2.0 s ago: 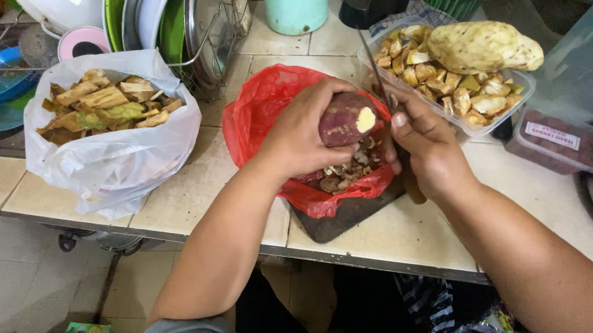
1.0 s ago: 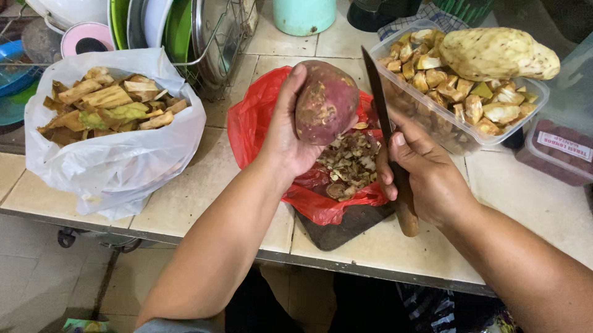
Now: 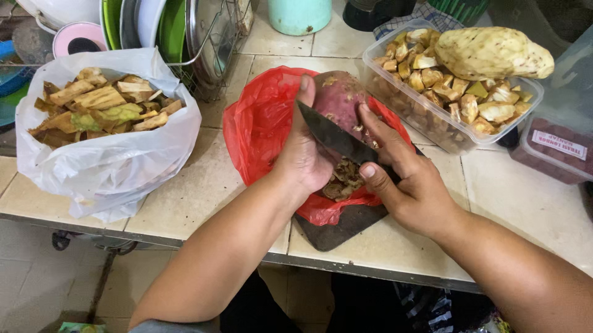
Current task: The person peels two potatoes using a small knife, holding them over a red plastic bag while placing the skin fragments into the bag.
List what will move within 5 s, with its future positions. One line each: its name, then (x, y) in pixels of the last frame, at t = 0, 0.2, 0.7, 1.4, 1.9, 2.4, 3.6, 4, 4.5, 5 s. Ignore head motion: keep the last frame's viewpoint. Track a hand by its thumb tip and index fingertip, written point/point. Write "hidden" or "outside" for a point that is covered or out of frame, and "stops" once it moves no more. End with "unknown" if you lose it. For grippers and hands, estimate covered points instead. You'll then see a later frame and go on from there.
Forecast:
dark-bladed knife with wooden handle: (361, 152) (364, 151) (360, 147) (358, 142) (357, 138) (355, 146) (350, 146) (349, 144) (349, 139) (357, 141)
left hand: (296, 82)/(350, 86) (302, 82)/(350, 87) (304, 83)/(342, 87) (305, 89)/(342, 90) (302, 90)/(342, 94) (299, 81)/(331, 85) (302, 89)/(329, 95) (302, 90)/(333, 99) (298, 89)/(336, 96) (297, 86)/(336, 91)
right hand: (362, 170)/(366, 113) (363, 167)/(369, 110) (364, 164)/(363, 110) (361, 157)/(359, 114) (359, 152)/(360, 120) (360, 161)/(355, 110) (356, 161)/(349, 123) (352, 157)/(348, 124) (352, 154)/(348, 124) (360, 156)/(350, 112)

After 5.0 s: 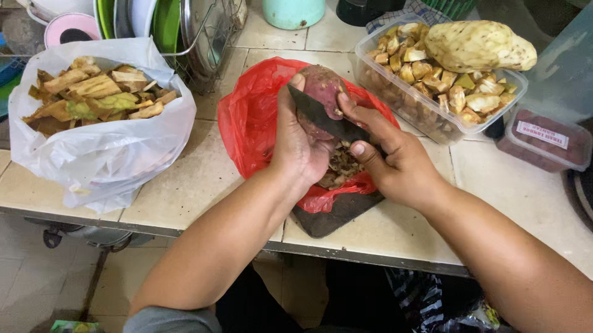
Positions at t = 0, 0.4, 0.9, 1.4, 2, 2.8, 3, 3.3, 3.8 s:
purple-skinned sweet potato: (321, 99) (319, 104) (321, 102) (293, 84) (314, 97) (308, 89) (310, 78) (341, 86) (365, 112)
dark-bladed knife with wooden handle: (348, 131) (346, 126) (349, 125) (370, 141) (362, 177) (369, 160) (402, 109) (397, 111) (423, 91)
left hand: (290, 78)/(328, 83) (294, 87)/(325, 92) (291, 79)/(324, 81) (249, 66)/(306, 51) (304, 130)/(323, 61) (293, 104)/(314, 63) (336, 101)/(280, 56) (321, 91)/(299, 64) (366, 120)/(357, 81)
right hand: (352, 146)/(341, 103) (350, 139)/(346, 111) (353, 138)/(346, 97) (380, 125)/(359, 105) (350, 151)/(331, 152) (368, 126)/(350, 126) (398, 101)/(374, 102) (374, 122)/(374, 121) (419, 82)/(397, 81)

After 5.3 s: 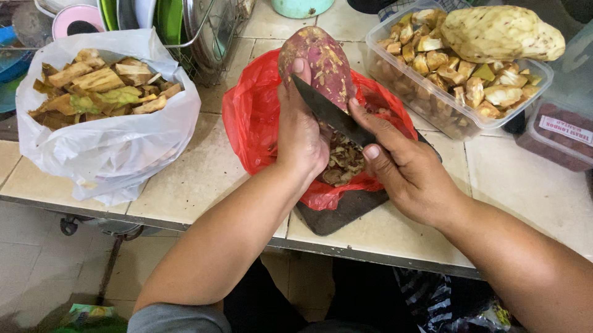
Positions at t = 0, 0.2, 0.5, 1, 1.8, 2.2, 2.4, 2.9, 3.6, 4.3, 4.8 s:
left hand: (293, 68)/(302, 63) (292, 68)/(302, 65) (292, 67)/(305, 65) (294, 74)/(302, 71) (286, 66)/(307, 55) (293, 73)/(300, 65) (298, 73)/(306, 68) (298, 65)/(315, 55) (287, 63)/(316, 50) (283, 66)/(316, 57) (288, 66)/(320, 56)
right hand: (367, 151)/(355, 108) (366, 153)/(353, 109) (367, 152)/(354, 111) (364, 148)/(353, 116) (358, 152)/(346, 111) (357, 150)/(347, 121) (359, 146)/(352, 119) (361, 150)/(348, 109) (362, 151)/(349, 103) (363, 144)/(352, 99) (360, 143)/(347, 106)

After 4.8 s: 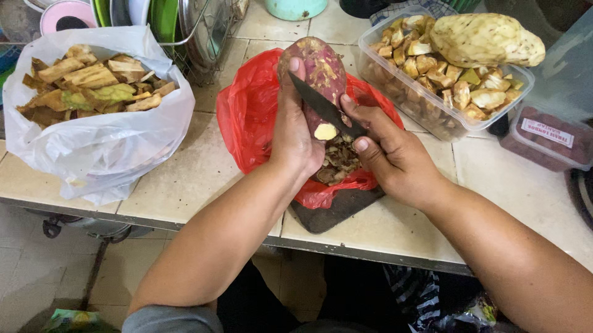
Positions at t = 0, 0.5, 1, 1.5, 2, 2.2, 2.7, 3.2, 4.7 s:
purple-skinned sweet potato: (317, 84) (320, 87) (322, 87) (324, 87) (325, 89) (326, 90) (325, 90) (330, 92) (322, 89)
dark-bladed knife with wooden handle: (347, 126) (348, 125) (347, 126) (347, 120) (347, 123) (348, 117) (348, 123) (351, 111) (345, 119)
left hand: (287, 64)/(317, 56) (290, 64)/(317, 56) (289, 62)/(330, 65) (293, 58)/(328, 62) (296, 60)/(328, 60) (299, 64)/(334, 66) (300, 64)/(335, 66) (306, 64)/(330, 63) (284, 63)/(326, 61)
right hand: (355, 142)/(344, 106) (359, 142)/(348, 107) (359, 141)/(349, 99) (362, 139)/(350, 99) (360, 139)/(351, 103) (358, 137)/(352, 105) (363, 142)/(353, 94) (363, 130)/(356, 97) (359, 139)/(351, 97)

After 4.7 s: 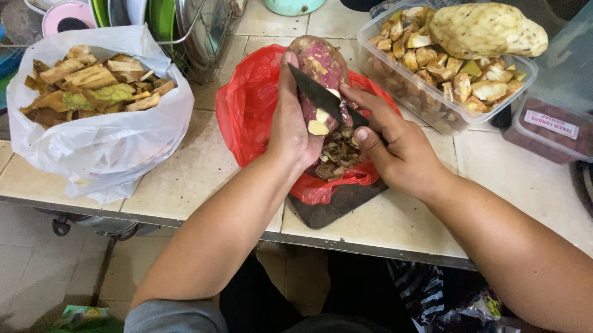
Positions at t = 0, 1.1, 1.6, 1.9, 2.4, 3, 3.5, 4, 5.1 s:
purple-skinned sweet potato: (321, 83) (327, 88) (334, 93) (330, 90) (334, 92) (335, 96) (329, 94) (337, 100) (332, 101)
dark-bladed knife with wooden handle: (344, 113) (351, 105) (350, 95) (355, 98) (356, 93) (359, 90) (358, 95) (366, 82) (368, 85)
left hand: (282, 58)/(325, 55) (296, 58)/(339, 66) (306, 64)/(341, 70) (300, 60)/(340, 69) (306, 58)/(344, 69) (318, 61)/(350, 72) (308, 60)/(343, 72) (324, 57)/(351, 72) (319, 59)/(349, 72)
right hand: (357, 133)/(349, 90) (363, 124)/(358, 75) (360, 116)/(360, 88) (365, 117)/(362, 75) (366, 111)/(367, 77) (371, 111)/(368, 73) (373, 118)/(367, 67) (377, 101)/(370, 74) (378, 104)/(368, 68)

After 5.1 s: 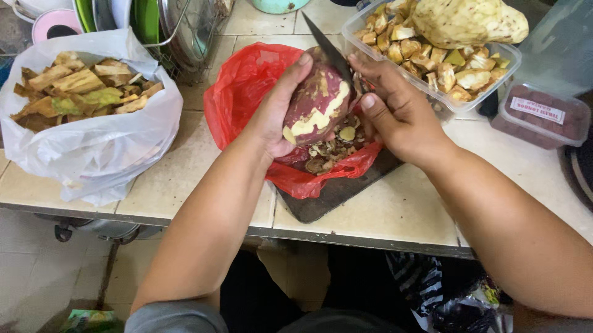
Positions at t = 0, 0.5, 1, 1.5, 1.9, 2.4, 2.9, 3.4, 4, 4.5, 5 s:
purple-skinned sweet potato: (319, 97) (315, 96) (311, 96) (319, 94) (311, 93) (319, 90) (321, 94) (316, 98) (322, 109) (316, 102) (317, 104)
dark-bladed knife with wooden handle: (352, 80) (350, 89) (348, 92) (378, 84) (346, 100) (349, 91) (348, 87) (348, 92) (353, 81) (351, 92) (346, 89)
left hand: (302, 56)/(334, 67) (299, 57)/(332, 68) (298, 58)/(330, 68) (299, 61)/(334, 69) (288, 57)/(331, 71) (288, 56)/(325, 49) (296, 58)/(335, 64) (296, 60)/(338, 77) (307, 67)/(339, 68) (297, 65)/(336, 74) (303, 63)/(340, 79)
right hand: (364, 98)/(352, 62) (363, 105)/(352, 68) (362, 109)/(349, 76) (383, 86)/(362, 63) (362, 121)/(353, 65) (359, 112)/(355, 68) (361, 104)/(361, 65) (366, 110)/(356, 64) (364, 99)/(362, 74) (365, 109)/(353, 68) (361, 109)/(352, 70)

